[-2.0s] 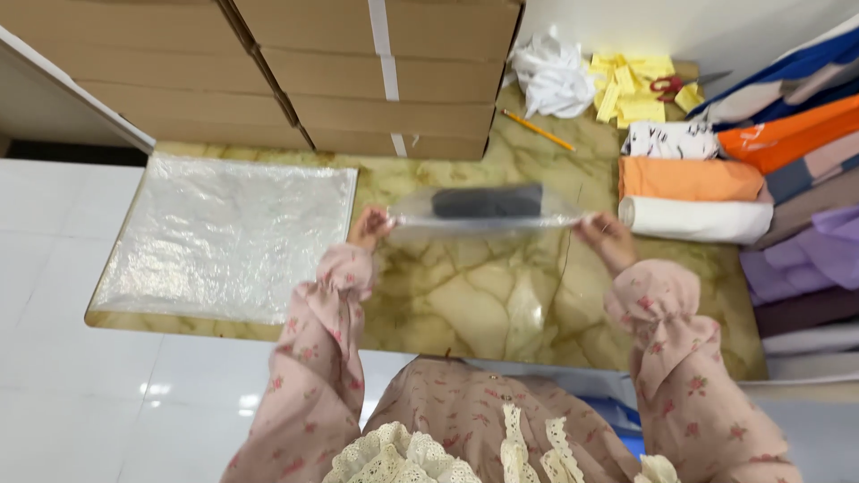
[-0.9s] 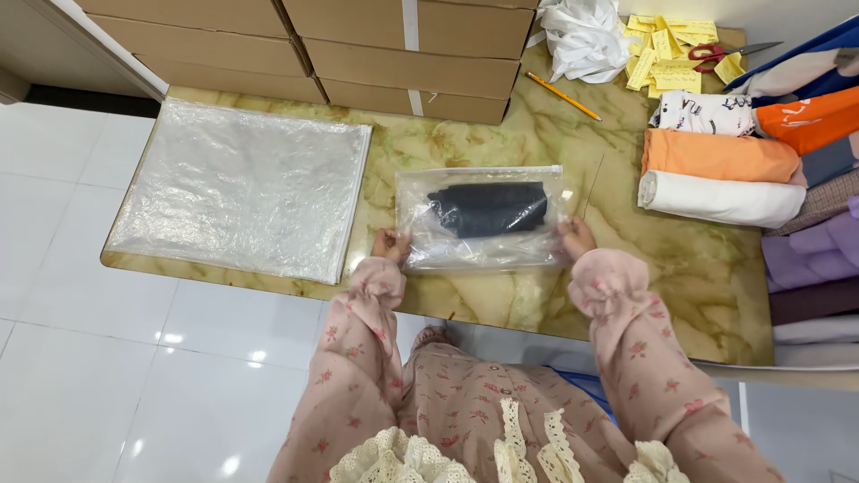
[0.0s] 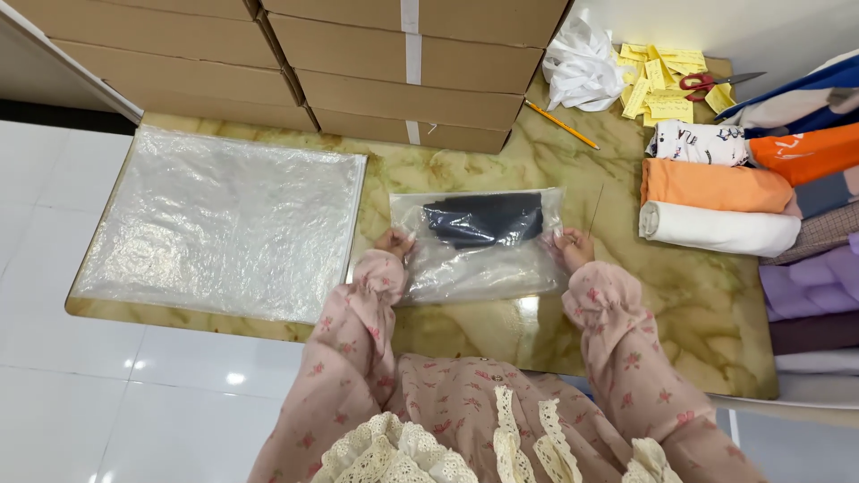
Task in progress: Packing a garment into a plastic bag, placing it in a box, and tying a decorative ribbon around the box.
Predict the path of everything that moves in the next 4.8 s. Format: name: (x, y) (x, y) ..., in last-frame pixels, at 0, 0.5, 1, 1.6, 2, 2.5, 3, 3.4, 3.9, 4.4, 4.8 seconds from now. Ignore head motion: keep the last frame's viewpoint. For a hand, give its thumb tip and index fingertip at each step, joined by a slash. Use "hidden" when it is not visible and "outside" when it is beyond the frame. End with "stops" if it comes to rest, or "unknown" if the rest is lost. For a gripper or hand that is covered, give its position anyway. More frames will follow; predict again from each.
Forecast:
clear plastic bag with dark rolled garment: (478, 243) (479, 239) (482, 229) (478, 228) (477, 230) (481, 231) (480, 235) (475, 236) (470, 245) (478, 235) (425, 233)
left hand: (413, 226)/(406, 226) (412, 229)/(394, 207) (477, 232)/(483, 204) (482, 238)/(469, 205) (457, 233)/(422, 195) (454, 192)/(435, 167) (442, 201)/(435, 178) (405, 226)/(392, 232) (381, 241)/(369, 241) (394, 205)/(393, 213) (325, 208)/(325, 215)
right hand: (555, 234)/(556, 231) (566, 230)/(588, 218) (484, 222)/(489, 193) (485, 230)/(505, 198) (517, 224)/(539, 195) (539, 185)/(543, 163) (542, 187)/(544, 173) (548, 232)/(558, 238) (563, 249)/(567, 249) (544, 200)/(544, 203) (504, 182)/(500, 188)

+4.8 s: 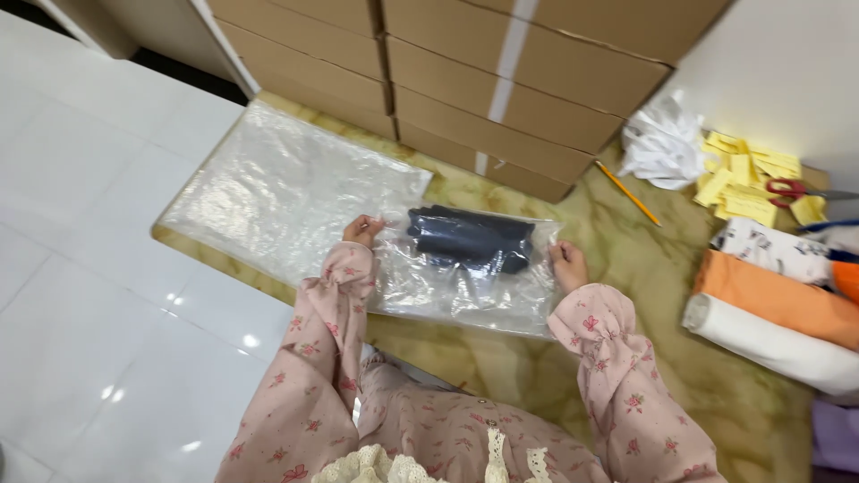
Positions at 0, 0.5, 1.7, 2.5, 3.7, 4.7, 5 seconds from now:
clear plastic bag with dark rolled garment: (464, 267) (367, 220) (318, 211) stops
brown cardboard mailer box: hidden hidden outside outside (248, 33) (504, 313) (530, 314)
left hand: (382, 220)/(380, 225) (290, 166)/(296, 167) (214, 89)/(227, 94) outside (209, 182)/(223, 171) (345, 307)/(356, 287) (379, 316)/(390, 312)
right hand: (555, 242)/(549, 246) (462, 213)/(464, 212) (375, 139)/(378, 132) (309, 50)/(318, 51) (351, 196)/(381, 168) outside/(579, 482) (607, 471)/(602, 455)

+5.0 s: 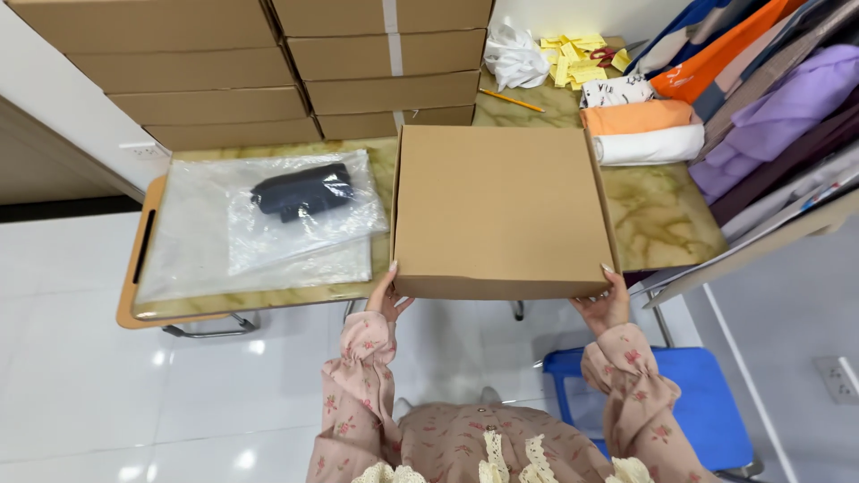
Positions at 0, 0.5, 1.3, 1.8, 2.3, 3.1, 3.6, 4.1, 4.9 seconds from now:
clear plastic bag with dark rolled garment: (305, 209) (305, 209) (305, 209) (305, 209) (305, 209) (305, 209) (305, 209) (322, 209) (341, 216)
brown cardboard mailer box: (499, 211) (508, 216) (509, 211) (509, 195) (500, 177) stops
left hand: (393, 265)/(398, 268) (445, 259)/(426, 289) (428, 240)/(419, 274) (417, 52)/(420, 107) outside/(375, 2) (406, 186)/(385, 192) (306, 233)/(292, 226) (265, 230)/(245, 237) (257, 208)/(264, 209)
right hand: (605, 267)/(598, 269) (617, 244)/(606, 264) (660, 221)/(655, 242) (709, 27)/(677, 69) (623, 6)/(623, 1) (586, 101)/(613, 131) (417, 193)/(427, 202) (384, 206)/(403, 201) (418, 195)/(424, 196)

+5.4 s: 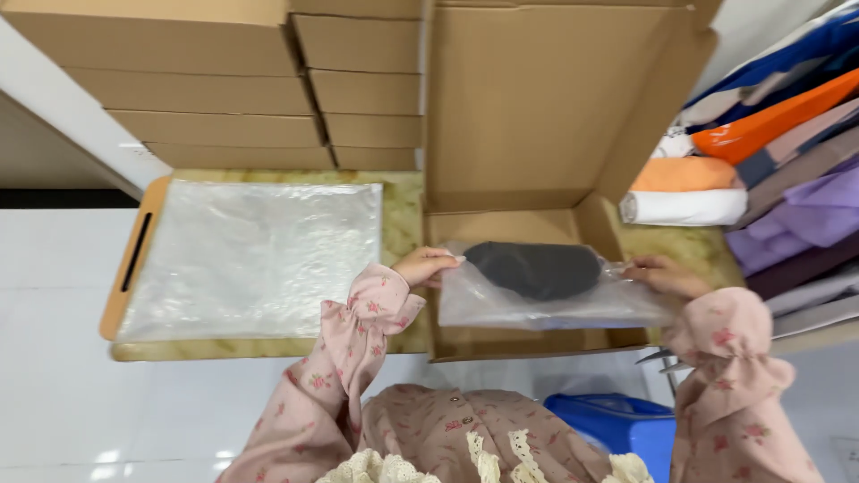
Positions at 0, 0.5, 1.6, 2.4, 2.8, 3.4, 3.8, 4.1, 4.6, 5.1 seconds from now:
clear plastic bag with dark rolled garment: (540, 283) (504, 251) (509, 249) hidden hidden hidden hidden hidden hidden hidden
brown cardboard mailer box: (526, 228) (526, 228) (526, 241) (530, 277) (530, 280) (517, 279) (519, 273) (519, 263) (518, 247) (506, 251)
left hand: (461, 263)/(460, 263) (447, 237)/(443, 226) (422, 219)/(422, 209) (407, 296)/(416, 297) (427, 309)/(417, 290) (431, 316)/(408, 318) (434, 317)/(414, 316) (470, 343)/(453, 299) (465, 317)/(447, 284) (502, 241)/(492, 221)
right hand: (619, 279)/(611, 247) (564, 240)/(567, 239) (623, 238)/(647, 210) (657, 296)/(650, 266) (641, 299)/(639, 273) (617, 304)/(627, 307) (615, 316)/(633, 299) (567, 347)/(568, 295) (565, 327)/(565, 285) (592, 231)/(590, 220)

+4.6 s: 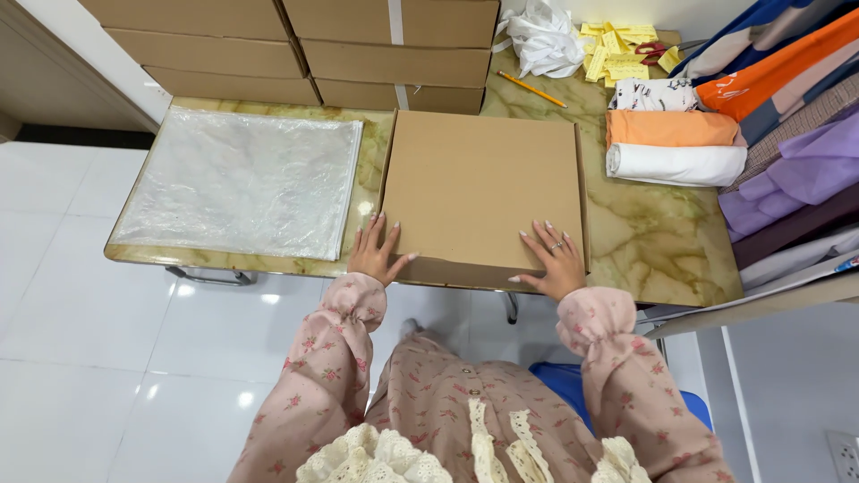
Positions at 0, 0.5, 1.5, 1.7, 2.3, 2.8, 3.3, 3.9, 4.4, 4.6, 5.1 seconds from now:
long white ribbon: hidden hidden hidden (551, 67) (567, 23) (552, 143) (491, 210) (490, 226) (504, 241) (504, 270) (504, 324)
left hand: (415, 259)/(399, 225) (468, 191)/(462, 171) (502, 124)/(496, 127) (503, 125)/(496, 132) (546, 109)/(513, 65) (518, 144)/(520, 150) (358, 210)/(356, 205) (402, 193)/(392, 188) (449, 236)/(419, 205) (477, 289)/(460, 258) (484, 297)/(485, 271)
right hand: (517, 279)/(520, 235) (554, 182)/(554, 170) (559, 81)/(558, 79) (558, 86)/(558, 82) (582, 55)/(584, 32) (613, 123)/(614, 113) (630, 203)/(634, 217) (642, 211)/(649, 218) (595, 248)/(600, 239) (576, 259)/(581, 248) (531, 312)/(529, 290)

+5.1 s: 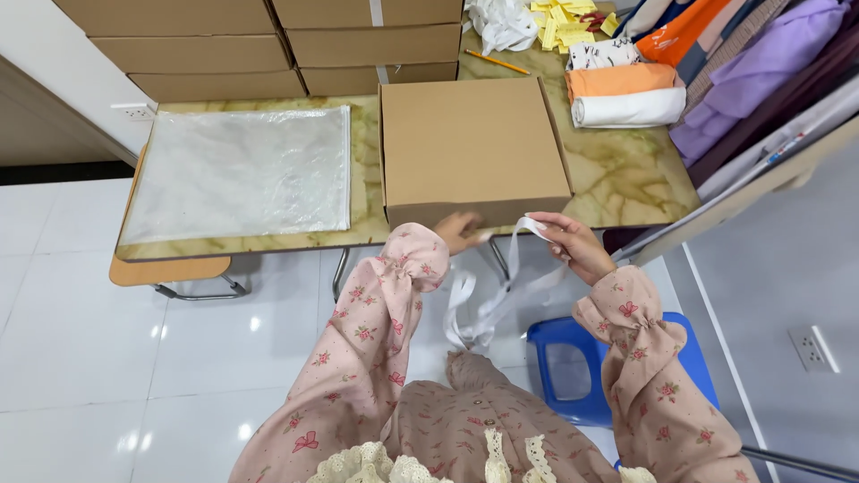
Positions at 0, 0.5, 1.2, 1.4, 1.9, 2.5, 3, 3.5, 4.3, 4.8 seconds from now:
long white ribbon: (517, 248) (507, 225) (482, 208) (480, 222) (464, 232) (480, 217) (477, 201) (476, 181) (462, 148) (461, 157)
left hand: (491, 241)/(486, 218) (468, 215)/(468, 223) (376, 193)/(370, 202) (390, 185)/(386, 195) (457, 218)/(457, 223) (406, 210)/(405, 216) (368, 189)/(361, 201) (369, 167)/(363, 180) (372, 145)/(365, 155) (371, 156)/(370, 167)
right hand: (540, 230)/(534, 215) (540, 230)/(541, 219) (596, 213)/(598, 212) (582, 201)/(580, 211) (518, 214)/(519, 205) (554, 217)/(556, 222) (586, 204)/(590, 215) (586, 180)/(609, 189) (551, 139)/(557, 140) (544, 149)/(546, 151)

